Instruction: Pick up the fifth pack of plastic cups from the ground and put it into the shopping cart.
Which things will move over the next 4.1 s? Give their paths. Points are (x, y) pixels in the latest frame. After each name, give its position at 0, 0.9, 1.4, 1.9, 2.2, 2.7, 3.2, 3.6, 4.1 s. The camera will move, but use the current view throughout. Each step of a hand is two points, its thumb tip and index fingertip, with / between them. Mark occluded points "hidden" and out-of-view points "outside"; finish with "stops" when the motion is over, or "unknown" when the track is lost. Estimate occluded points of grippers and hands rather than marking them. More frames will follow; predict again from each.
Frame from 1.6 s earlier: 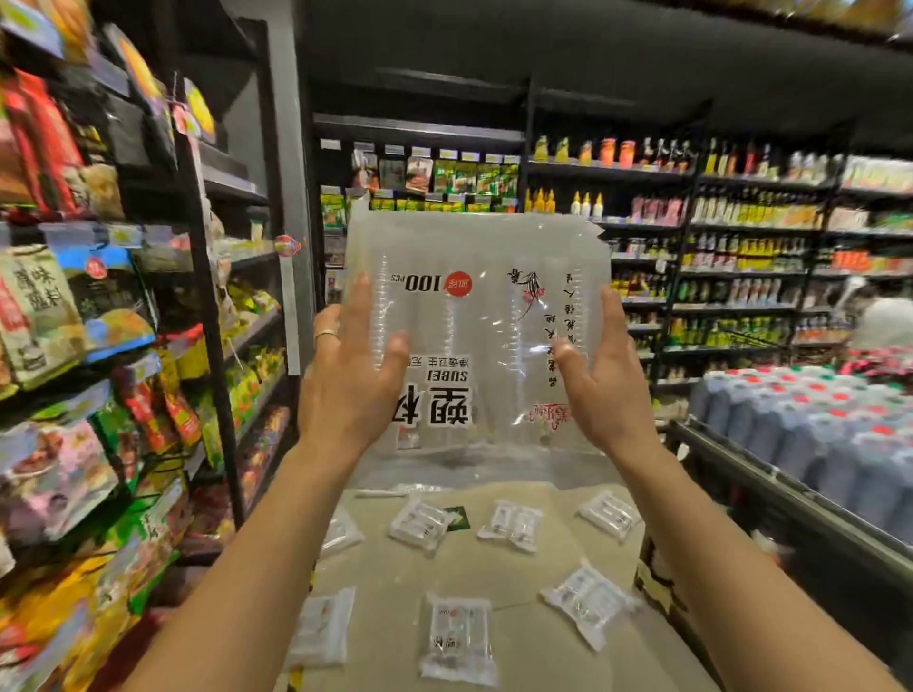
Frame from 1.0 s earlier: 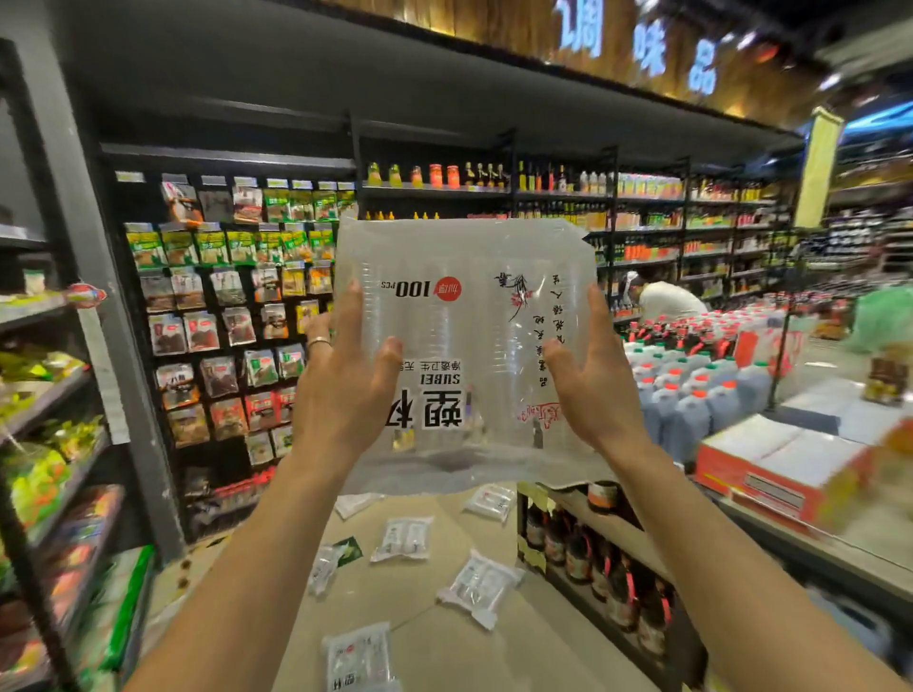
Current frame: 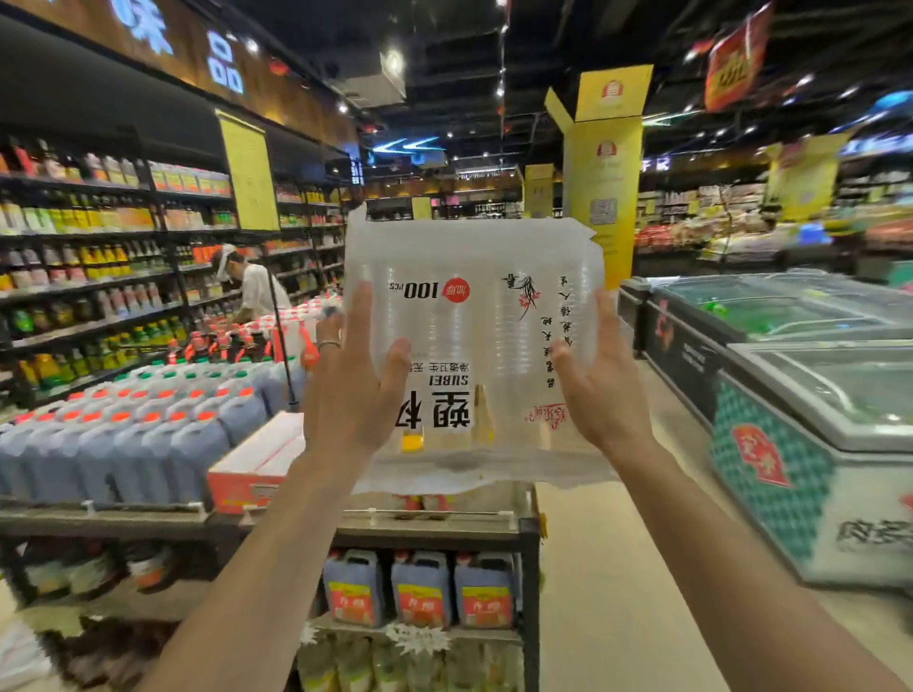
pack of plastic cups with red 100 label: (474, 354) (896, 302) outside outside outside outside outside outside outside
left hand: (399, 332)/(359, 275) (829, 285)/(809, 248) outside outside outside outside outside outside outside
right hand: (560, 337)/(601, 280) outside outside outside outside outside outside outside outside

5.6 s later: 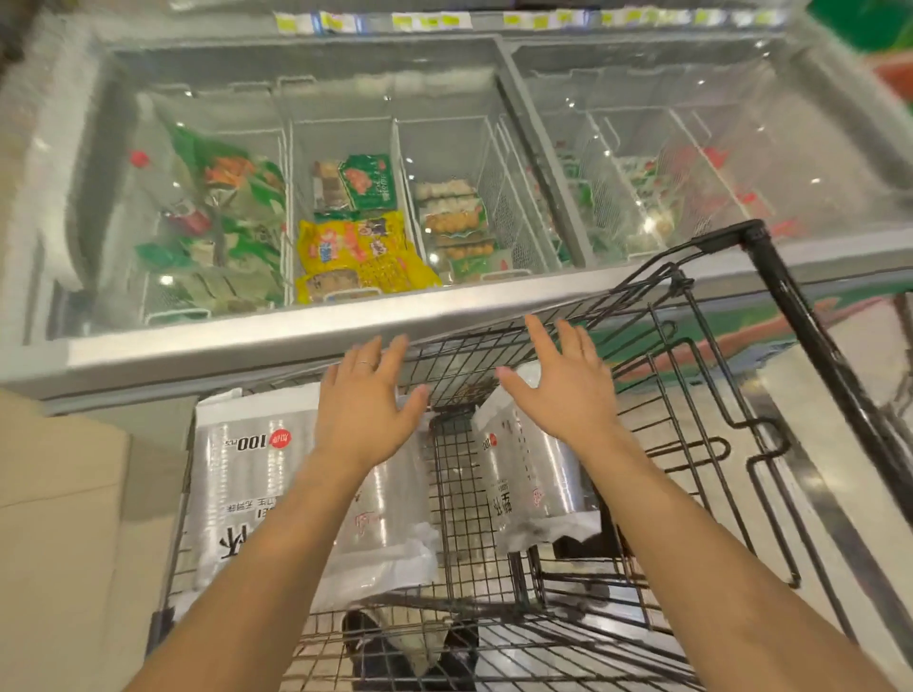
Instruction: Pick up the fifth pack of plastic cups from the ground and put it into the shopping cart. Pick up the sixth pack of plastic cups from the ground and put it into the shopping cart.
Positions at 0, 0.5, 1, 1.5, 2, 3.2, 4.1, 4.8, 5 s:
left hand: (422, 381)/(397, 335) outside unknown
right hand: (501, 362)/(534, 307) outside unknown

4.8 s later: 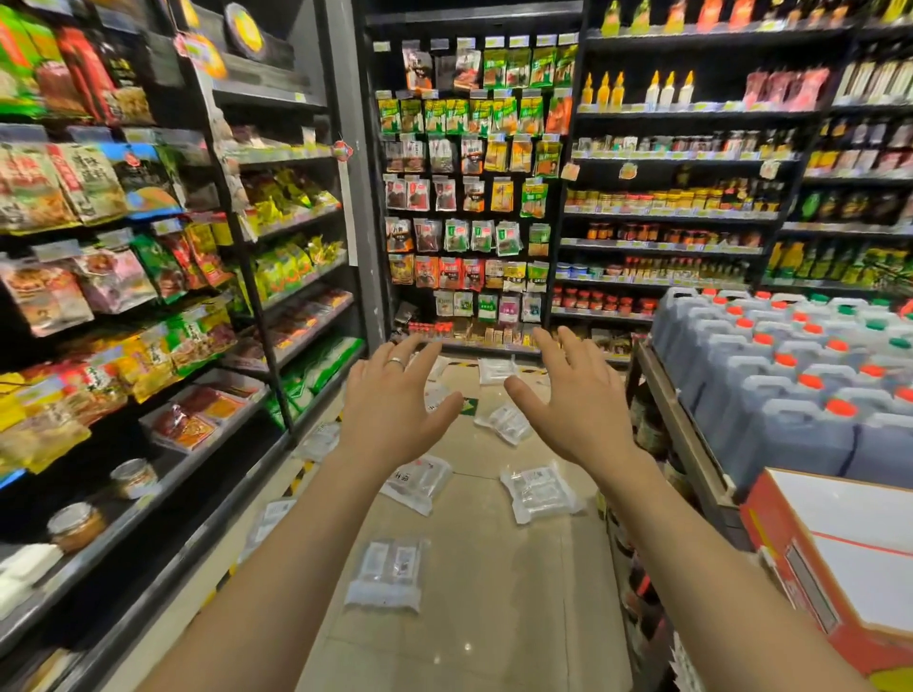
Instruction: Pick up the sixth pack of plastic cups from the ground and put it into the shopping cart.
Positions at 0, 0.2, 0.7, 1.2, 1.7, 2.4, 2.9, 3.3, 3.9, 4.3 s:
clear pack of plastic cups with white labels: (388, 574) (388, 574) (388, 574) (388, 574) (388, 574) (388, 574) (388, 574) (387, 563) (388, 399) (380, 266)
left hand: (460, 386)/(434, 334) (458, 358)/(434, 312) (408, 294)/(397, 262) (381, 297)/(374, 273) (382, 335)/(380, 325) (373, 451)/(367, 442) (367, 540)/(361, 529) (370, 545)/(363, 533) (367, 388)/(358, 377) (359, 261)/(348, 245)
right hand: (512, 373)/(538, 324) (501, 350)/(525, 307) (437, 284)/(461, 254) (403, 291)/(425, 268) (403, 336)/(422, 324) (402, 461)/(419, 455) (407, 546)/(422, 539) (405, 552)/(424, 541) (405, 392)/(423, 379) (403, 260)/(423, 245)

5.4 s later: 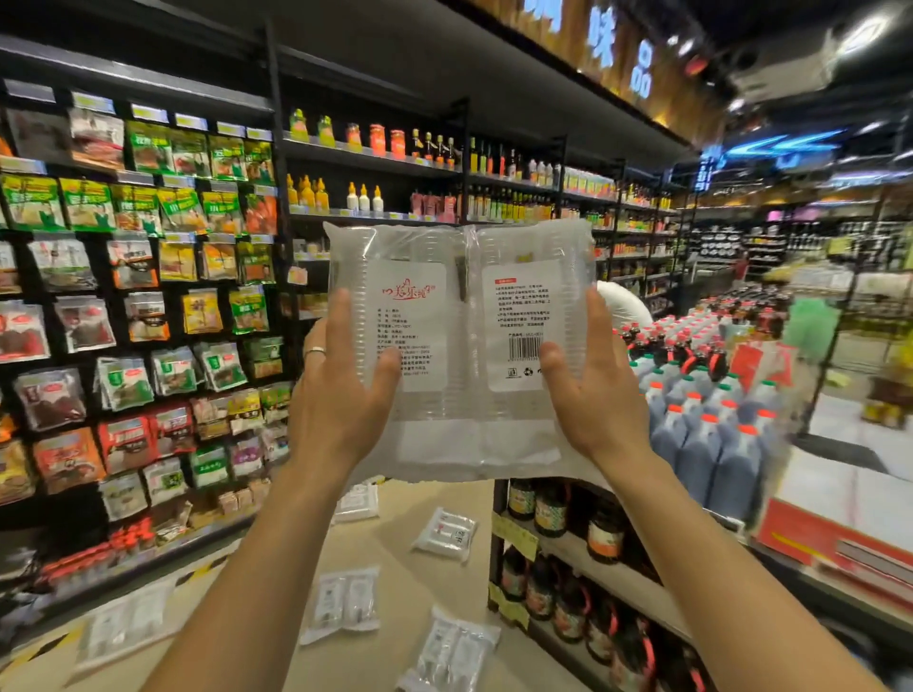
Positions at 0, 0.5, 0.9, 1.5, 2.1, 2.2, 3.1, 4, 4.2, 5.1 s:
clear pack of plastic cups with white labels: (464, 351) (773, 370) outside hidden hidden hidden hidden hidden hidden hidden
left hand: (387, 342)/(334, 284) (673, 347)/(616, 276) outside unknown
right hand: (550, 343)/(593, 283) outside unknown

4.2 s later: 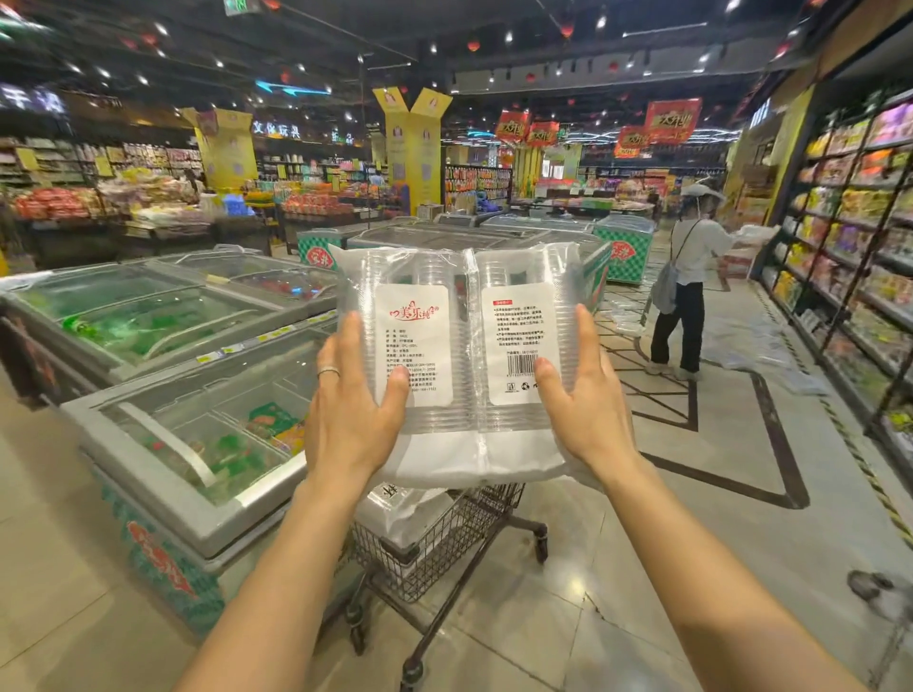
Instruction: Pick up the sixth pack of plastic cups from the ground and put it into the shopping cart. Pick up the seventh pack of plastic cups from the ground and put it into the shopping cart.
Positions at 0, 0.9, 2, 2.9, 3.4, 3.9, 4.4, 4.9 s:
clear pack of plastic cups with white labels: (464, 364) (414, 329) (390, 434) (405, 401) hidden hidden hidden hidden
left hand: (398, 365)/(347, 310) (380, 353)/(348, 333) (373, 452)/(344, 449) (328, 371)/(292, 366) (201, 399)/(117, 392) unknown
right hand: (543, 355)/(587, 299) (433, 334)/(437, 312) (403, 434)/(397, 411) (350, 353)/(339, 338) (225, 358)/(190, 329) outside unknown

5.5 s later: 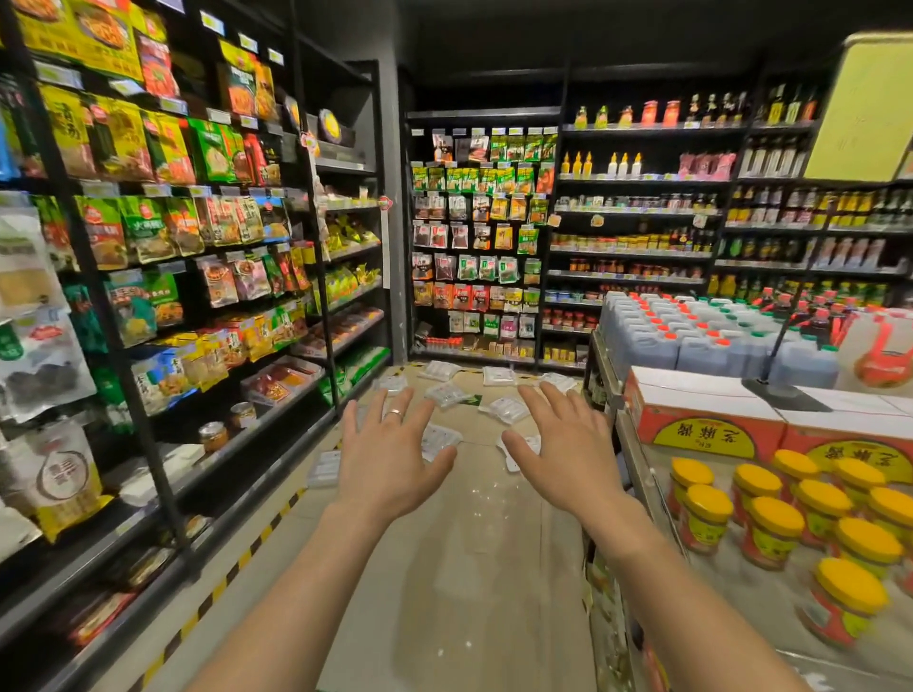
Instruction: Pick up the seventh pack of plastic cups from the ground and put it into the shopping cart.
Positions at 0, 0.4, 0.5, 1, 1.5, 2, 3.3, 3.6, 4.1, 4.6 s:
left hand: (453, 432)/(430, 385) (397, 343)/(387, 312) (381, 335)/(372, 306) (340, 323)/(331, 305) (352, 303)/(340, 290) (339, 302)/(328, 293) (305, 360)/(290, 364) (314, 394)/(300, 401) (321, 451)/(309, 460) (326, 465)/(313, 474)
right hand: (506, 419)/(521, 374) (432, 334)/(448, 306) (415, 328)/(430, 303) (371, 319)/(381, 302) (375, 298)/(379, 285) (359, 298)/(361, 287) (310, 344)/(305, 346) (319, 378)/(313, 381) (326, 438)/(319, 437) (330, 451)/(322, 446)

